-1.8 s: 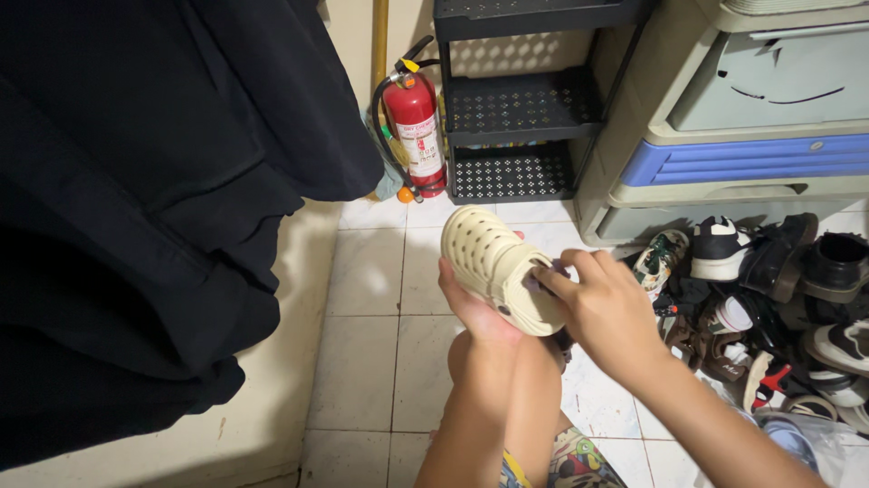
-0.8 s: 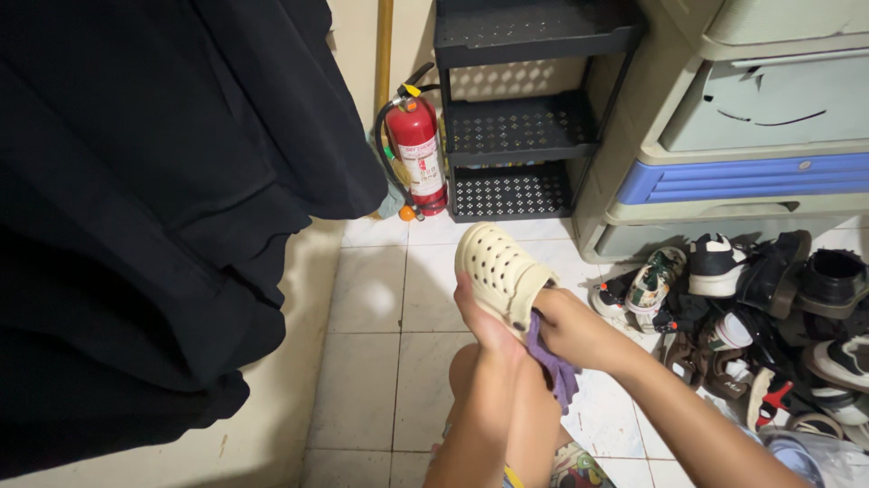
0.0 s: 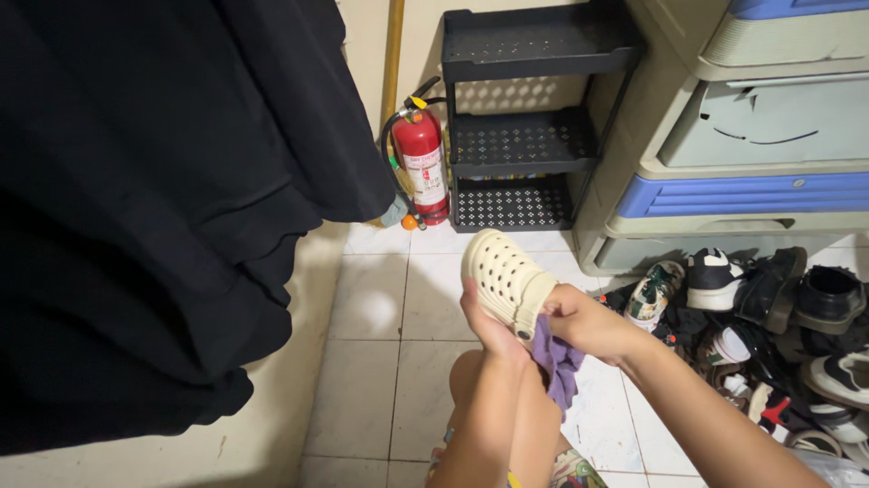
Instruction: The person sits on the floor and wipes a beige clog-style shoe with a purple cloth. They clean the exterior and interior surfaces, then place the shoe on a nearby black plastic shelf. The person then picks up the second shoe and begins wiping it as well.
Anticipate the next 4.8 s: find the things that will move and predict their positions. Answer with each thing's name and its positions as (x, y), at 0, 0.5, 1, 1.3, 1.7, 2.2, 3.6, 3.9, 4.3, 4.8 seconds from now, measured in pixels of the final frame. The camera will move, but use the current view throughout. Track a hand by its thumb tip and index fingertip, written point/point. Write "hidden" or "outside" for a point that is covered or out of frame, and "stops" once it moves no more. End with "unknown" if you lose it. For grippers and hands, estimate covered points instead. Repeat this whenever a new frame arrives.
beige clog shoe: (506, 282) (500, 280) (496, 277) (497, 277) (496, 286) (501, 279) (526, 280) (523, 282) stops
purple cloth: (555, 357) (552, 364) (552, 373) (545, 365) (568, 334) (568, 332) (587, 332) (569, 340) (612, 354) (599, 338)
left hand: (461, 279)/(493, 249) (457, 277)/(484, 247) (455, 273)/(488, 246) (446, 277)/(488, 246) (435, 277)/(478, 241) (454, 276)/(494, 246) (467, 264)/(508, 236) (462, 266)/(505, 239) (468, 275)/(500, 244) (473, 283)/(512, 251)
right hand: (539, 329)/(507, 316) (541, 318)/(516, 298) (537, 324)/(528, 310) (529, 320)/(511, 314) (579, 319)/(577, 302) (527, 321)/(516, 299) (596, 313)/(581, 294) (592, 354)/(574, 335) (608, 319)/(602, 306) (593, 306)/(590, 300)

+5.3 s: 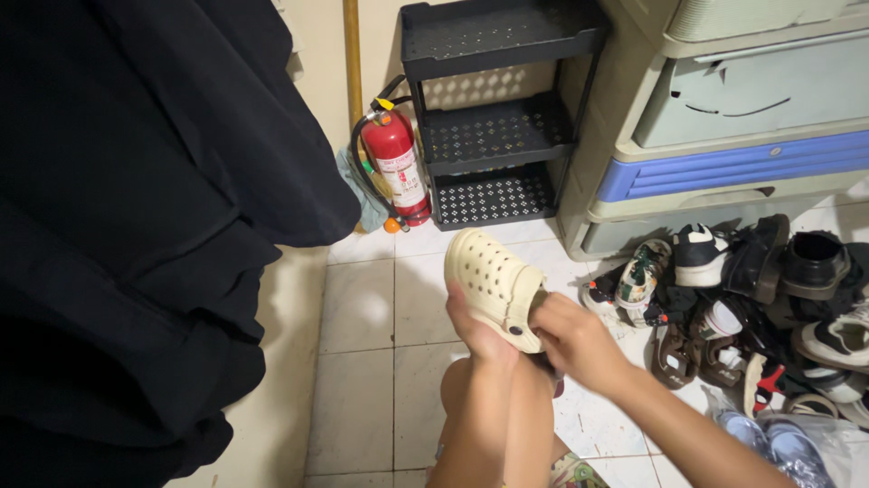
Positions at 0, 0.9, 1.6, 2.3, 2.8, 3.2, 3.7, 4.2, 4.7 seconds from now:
beige clog shoe: (496, 287) (492, 293) (476, 294) (479, 300) (472, 293) (477, 293) (482, 298) (490, 299) (475, 299)
purple cloth: (547, 366) (552, 344) (517, 344) (540, 315) (513, 310) (519, 295) (535, 304) (543, 299) (543, 351)
left hand: (446, 281)/(479, 250) (437, 290)/(479, 259) (439, 287)/(489, 276) (429, 304)/(464, 266) (432, 298)/(469, 273) (436, 309)/(460, 277) (426, 300)/(469, 262) (428, 283)/(501, 263) (415, 279)/(481, 258)
right hand: (549, 320)/(534, 309) (545, 300)/(547, 295) (494, 347)/(493, 354) (559, 309)/(562, 317) (504, 339)/(501, 336) (507, 319)/(508, 315) (530, 288)/(535, 286) (531, 298)/(538, 296) (547, 356)/(547, 353)

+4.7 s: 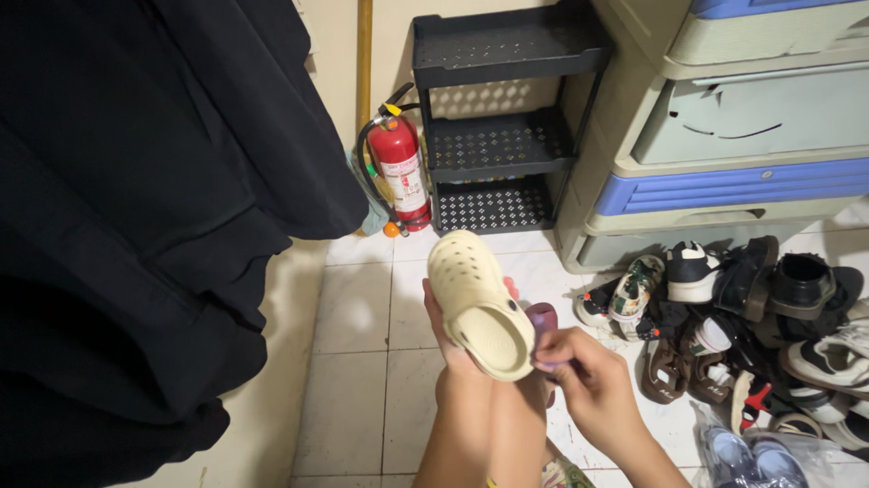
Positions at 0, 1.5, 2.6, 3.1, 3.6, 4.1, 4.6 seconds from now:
beige clog shoe: (481, 304) (565, 307) (580, 317) (585, 322) (582, 313) (572, 320) (583, 329)
purple cloth: (546, 358) (594, 339) (606, 344) (610, 346) (616, 300) (591, 357) (600, 364)
left hand: (423, 282)/(488, 264) (576, 318)/(556, 263) (593, 340)/(580, 277) (598, 339)/(582, 280) (593, 335)/(579, 271) (585, 339)/(573, 278) (587, 354)/(582, 287)
right hand: (550, 363)/(550, 360) (586, 265)/(585, 263) (606, 263)/(607, 264) (608, 274)/(614, 275) (608, 322)/(608, 319) (613, 309)/(605, 297) (607, 269)/(609, 267)

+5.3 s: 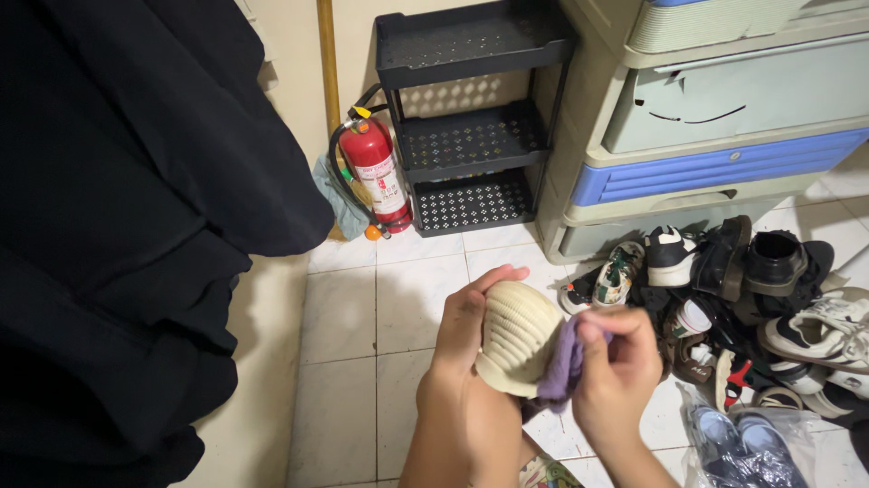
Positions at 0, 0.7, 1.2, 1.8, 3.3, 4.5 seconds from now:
beige clog shoe: (519, 338) (512, 324) (522, 311) stops
purple cloth: (562, 363) (513, 394) (534, 377) (545, 373) (548, 361) (555, 327)
left hand: (473, 306)/(518, 288) (480, 288)/(517, 278) (535, 335)/(506, 270) (562, 345)/(501, 275) (540, 340)/(521, 279) (539, 333)/(508, 281)
right hand: (584, 325)/(590, 324) (537, 370)/(546, 376) (552, 338)/(561, 336) (560, 313)/(560, 309) (533, 283)/(537, 277) (571, 293)/(576, 295)

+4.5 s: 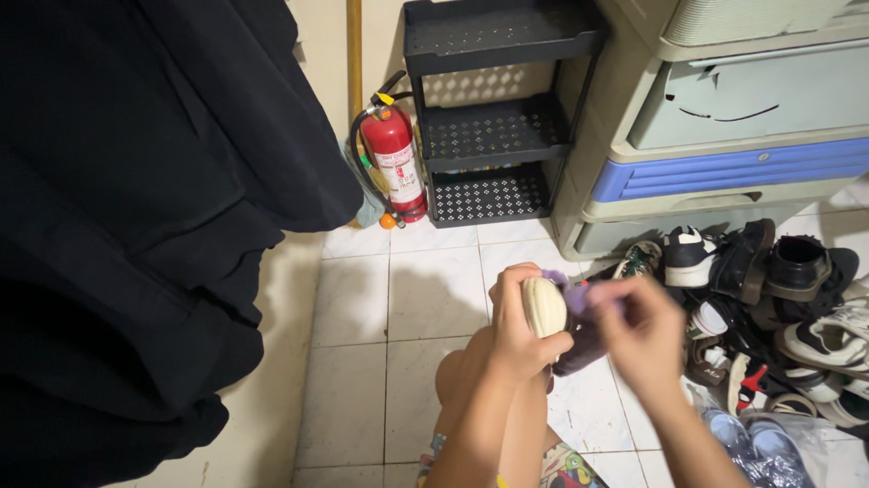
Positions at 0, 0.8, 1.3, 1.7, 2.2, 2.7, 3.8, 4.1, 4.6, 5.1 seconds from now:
beige clog shoe: (545, 308) (555, 311) (549, 313) (550, 313) (552, 318) (552, 311) (540, 299) (526, 274) (526, 203) (535, 41)
purple cloth: (581, 325) (573, 361) (572, 360) (573, 362) (572, 365) (591, 352) (561, 348) (604, 333) (607, 318) (572, 179)
left hand: (564, 330)/(536, 276) (585, 333)/(550, 280) (570, 335)/(543, 282) (578, 334)/(547, 281) (583, 338)/(554, 287) (564, 335)/(542, 278) (566, 312)/(528, 267) (509, 276)/(494, 225) (474, 168)/(503, 159) (499, 146)/(491, 117)
right hand: (599, 291)/(604, 293) (573, 290)/(568, 284) (569, 284)/(569, 281) (564, 283)/(571, 284) (574, 285)/(580, 284) (621, 294)/(623, 294) (551, 274)/(556, 275) (612, 282)/(613, 266) (566, 274)/(560, 249) (559, 109)/(554, 107)

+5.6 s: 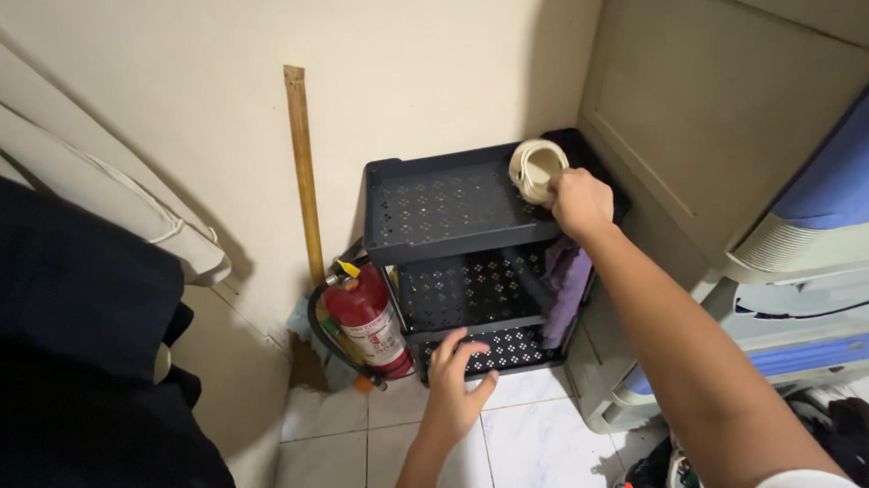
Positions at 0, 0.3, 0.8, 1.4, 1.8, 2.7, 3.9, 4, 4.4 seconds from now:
beige clog shoe: (538, 171) (537, 173) (426, 202) (408, 187) (409, 192) (381, 218) hidden hidden hidden
purple cloth: (566, 287) (571, 284) (524, 304) (494, 289) (460, 286) (481, 345) (579, 384) (606, 394) (670, 363)
left hand: (495, 375)/(485, 351) (491, 383)/(482, 358) (533, 460)/(521, 440) (524, 459)/(516, 445) (524, 457)/(518, 443) (509, 402)/(488, 372) (514, 360)/(498, 324) (534, 363)/(522, 333) (584, 359)/(577, 341)
right hand: (550, 203)/(551, 193) (554, 205)/(553, 203) (466, 226)/(461, 224) (430, 215)/(427, 213) (427, 216)/(421, 217) (475, 284)/(476, 262) (568, 325)/(568, 331) (612, 327)/(611, 329) (654, 318)/(668, 309)

